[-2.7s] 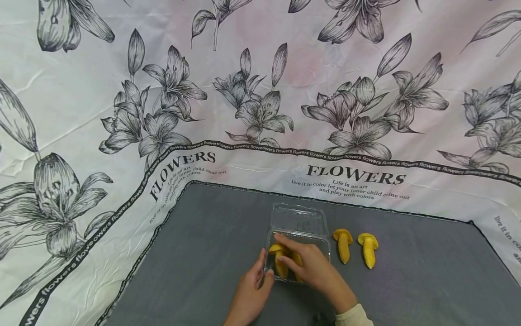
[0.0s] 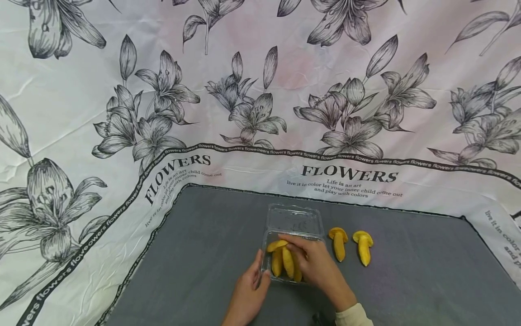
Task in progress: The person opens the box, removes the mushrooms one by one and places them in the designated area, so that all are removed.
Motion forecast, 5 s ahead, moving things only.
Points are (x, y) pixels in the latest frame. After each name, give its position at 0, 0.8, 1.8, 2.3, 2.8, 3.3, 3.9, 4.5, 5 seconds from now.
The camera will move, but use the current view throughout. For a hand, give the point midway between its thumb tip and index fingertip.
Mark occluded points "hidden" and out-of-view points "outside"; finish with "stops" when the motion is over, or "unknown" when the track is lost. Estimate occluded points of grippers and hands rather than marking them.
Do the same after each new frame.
yellow mushroom: (287, 258) (294, 254) (310, 249) (320, 246) (329, 243) (340, 242) (353, 241) (368, 240) (381, 241)
right hand: (287, 240) (295, 235) (311, 230) (324, 227) (334, 225) (345, 223) (356, 221) (373, 221) (386, 223)

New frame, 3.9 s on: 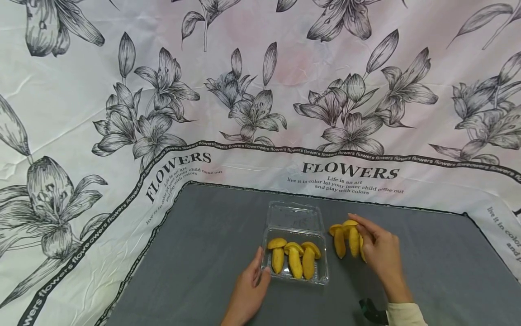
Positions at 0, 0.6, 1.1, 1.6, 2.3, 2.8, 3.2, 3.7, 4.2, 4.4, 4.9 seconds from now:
yellow mushroom: (353, 238) (369, 237) (383, 238) (390, 240) (388, 242) (387, 243) stops
right hand: (357, 219) (374, 218) (387, 220) (395, 222) (393, 226) (392, 227) (389, 228) (389, 230) (390, 230) (394, 229) (382, 214)

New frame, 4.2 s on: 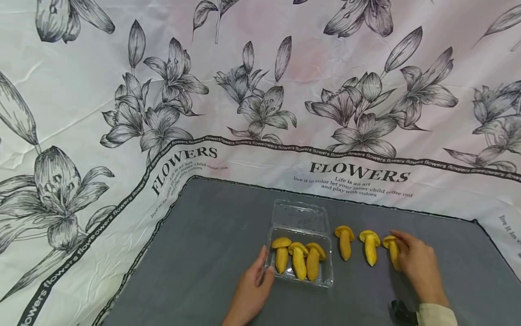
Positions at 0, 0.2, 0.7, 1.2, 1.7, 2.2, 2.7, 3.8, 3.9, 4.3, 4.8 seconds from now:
right hand: (398, 234) (402, 234) (392, 218) (403, 207) (381, 215) (330, 233) (300, 244) (284, 249) stops

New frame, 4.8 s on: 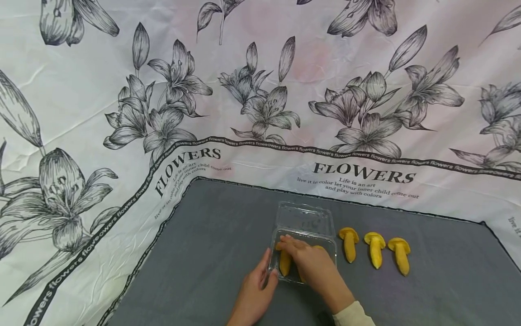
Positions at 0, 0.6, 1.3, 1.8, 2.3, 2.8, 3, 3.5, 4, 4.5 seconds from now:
yellow mushroom: (284, 258) (284, 258) (284, 257) (286, 256) (293, 256) (300, 256) (302, 257) (311, 255) (323, 253) (333, 252)
right hand: (290, 250) (288, 248) (289, 247) (290, 246) (295, 247) (302, 247) (304, 247) (313, 242) (327, 241) (336, 238)

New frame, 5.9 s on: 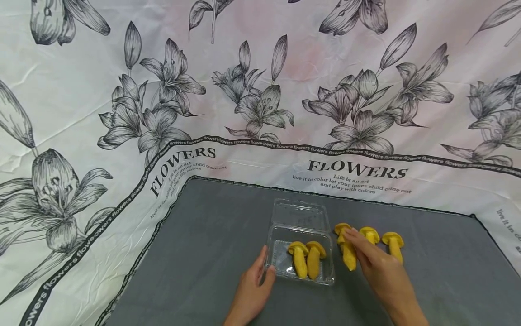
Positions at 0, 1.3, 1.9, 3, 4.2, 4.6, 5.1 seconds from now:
yellow mushroom: (348, 253) (353, 265) (352, 270) (352, 273) (353, 282) (354, 284) (356, 288)
right hand: (352, 241) (354, 254) (352, 258) (351, 264) (352, 269) (352, 274) (355, 276)

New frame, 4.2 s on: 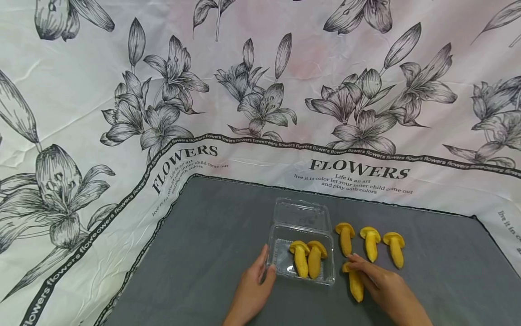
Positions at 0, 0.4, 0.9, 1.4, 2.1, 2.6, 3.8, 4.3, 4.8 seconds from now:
right hand: (353, 269) (353, 274) (356, 276) (359, 271) (358, 252) (346, 242) (317, 237) (314, 241) (312, 246)

